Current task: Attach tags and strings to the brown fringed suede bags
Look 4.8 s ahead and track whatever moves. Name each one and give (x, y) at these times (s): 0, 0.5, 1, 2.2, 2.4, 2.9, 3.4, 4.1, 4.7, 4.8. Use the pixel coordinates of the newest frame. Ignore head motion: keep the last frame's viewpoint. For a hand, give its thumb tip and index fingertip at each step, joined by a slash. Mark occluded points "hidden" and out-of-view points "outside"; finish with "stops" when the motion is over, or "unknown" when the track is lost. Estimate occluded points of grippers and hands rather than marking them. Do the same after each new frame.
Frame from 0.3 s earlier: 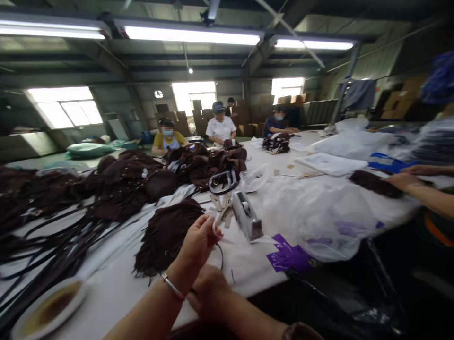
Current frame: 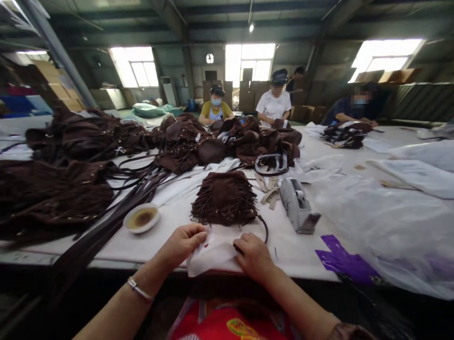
white tissue wrapping paper: (215, 249) (199, 259) (205, 267) (222, 263) (223, 261) hidden hidden (234, 234) (234, 236) (232, 238)
left hand: (212, 233)/(211, 235) (202, 249)/(202, 255) (212, 253)/(213, 258) (225, 254)/(229, 258) (222, 250)/(223, 258) (219, 250)/(220, 255) (223, 246)/(223, 250) (233, 228)/(231, 236) (235, 247)/(230, 236) (232, 249)/(226, 242)
right hand: (233, 249)/(235, 248) (222, 244)/(219, 244) (223, 248)/(223, 253) (229, 252)/(229, 254) (238, 245)/(240, 248) (232, 248)/(231, 253) unknown

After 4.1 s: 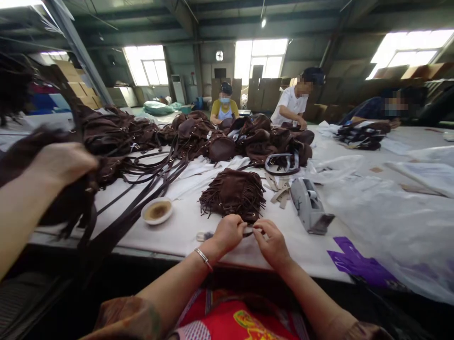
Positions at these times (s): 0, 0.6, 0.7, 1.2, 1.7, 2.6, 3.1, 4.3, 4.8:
white tissue wrapping paper: (246, 230) (245, 232) (244, 233) (253, 229) (250, 232) (259, 231) (239, 241) (246, 242) (242, 238)
left hand: (245, 224)/(243, 231) (247, 242)/(242, 232) (244, 244)/(238, 237) (245, 248)/(241, 239) (230, 249)/(228, 252) (241, 258)/(244, 257) (237, 243)/(234, 243) (242, 240)/(240, 244) (237, 233)/(233, 238)
right hand: (253, 231)/(251, 233) (255, 232)/(255, 237) (254, 231)/(254, 236) (267, 215)/(267, 219) (267, 214)/(267, 218) (269, 209)/(269, 212) (245, 246)/(247, 249) (249, 237)/(253, 241) (246, 231)/(249, 238)

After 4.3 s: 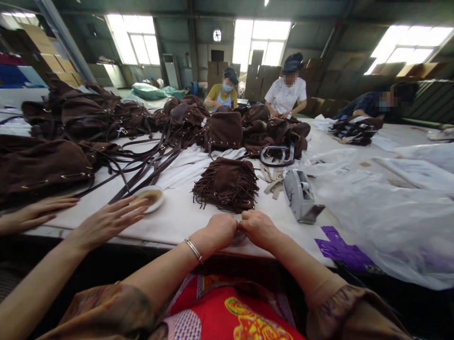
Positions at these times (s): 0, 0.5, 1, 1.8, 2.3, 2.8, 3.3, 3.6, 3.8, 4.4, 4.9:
white tissue wrapping paper: (238, 231) (234, 228) (229, 218) (239, 221) (235, 223) (234, 227) (233, 221) stops
left hand: (234, 230)/(232, 233) (229, 222)/(225, 227) (237, 224)/(230, 224) (231, 217)/(227, 219) (232, 230)/(231, 232) (233, 233)/(235, 231) (237, 229)/(235, 229) (229, 225)/(232, 224) stops
right hand: (241, 227)/(245, 230) (238, 221)/(241, 228) (242, 230)/(230, 233) (243, 238)/(233, 229) (244, 225)/(239, 224) (240, 229)/(237, 231) (240, 229)/(236, 228) (276, 204)/(274, 203) (274, 200)/(276, 199) (276, 195)/(274, 199) (263, 170)/(264, 173)

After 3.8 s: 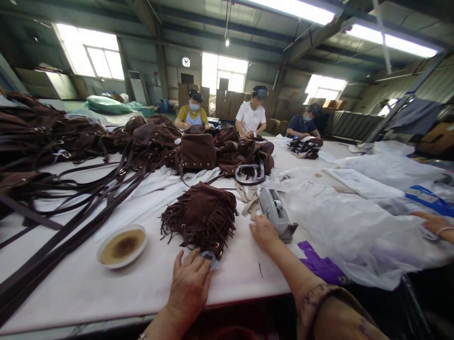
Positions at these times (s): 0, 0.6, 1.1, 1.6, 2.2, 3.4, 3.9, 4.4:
brown fringed suede bag with strap: (201, 217) (200, 217) (199, 217) (201, 216) (203, 215) (211, 216) (208, 216) (206, 216)
white tissue wrapping paper: (209, 258) (210, 259) (209, 259) (210, 259) (212, 258) (215, 265) stops
beige paper strip: hidden hidden hidden (239, 187) (243, 253) (238, 252) (236, 248) (240, 252)
right hand: (253, 224)/(255, 222) (254, 217)/(254, 222) (239, 191)/(241, 194) (240, 185)/(240, 187) (261, 257)/(261, 242) (248, 257)/(248, 255) (249, 254)/(247, 259) (249, 259)/(248, 259)

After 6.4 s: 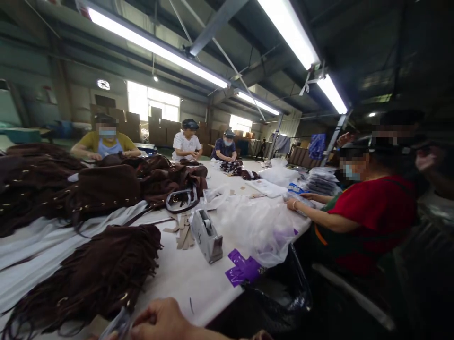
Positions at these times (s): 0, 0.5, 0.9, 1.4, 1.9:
brown fringed suede bag with strap: (89, 274) (91, 278) (89, 290) (86, 291) (84, 294)
white tissue wrapping paper: (117, 326) (108, 335) outside outside outside
right hand: outside/(124, 333) (119, 332)/outside outside outside outside

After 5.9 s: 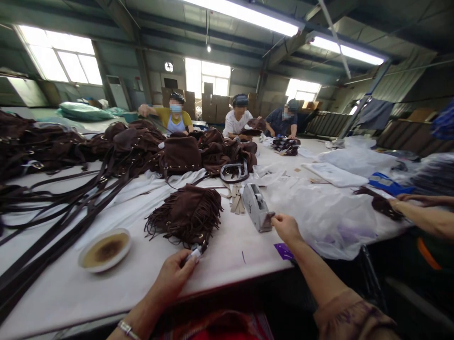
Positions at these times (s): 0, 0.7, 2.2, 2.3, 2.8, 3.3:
brown fringed suede bag with strap: (186, 215) (183, 215) (184, 214) (184, 213) (184, 214) (188, 203)
white tissue wrapping paper: (193, 256) (193, 256) (193, 254) (192, 253) (210, 251) hidden
beige paper strip: (195, 253) (196, 257) (195, 252) (194, 249) (212, 252) hidden
piece of clear tape: (270, 216) (196, 256) (195, 250) (194, 248) hidden hidden
left hand: (200, 255)/(199, 262) (197, 263)/(199, 266) (193, 252)/(195, 257) (192, 252)/(195, 257) (218, 279)/(219, 254) (180, 240)/(185, 230)
right hand: (273, 219)/(273, 224) (196, 256)/(203, 264) (197, 253)/(200, 260) (197, 254)/(200, 260) (214, 245)/(213, 239) unknown

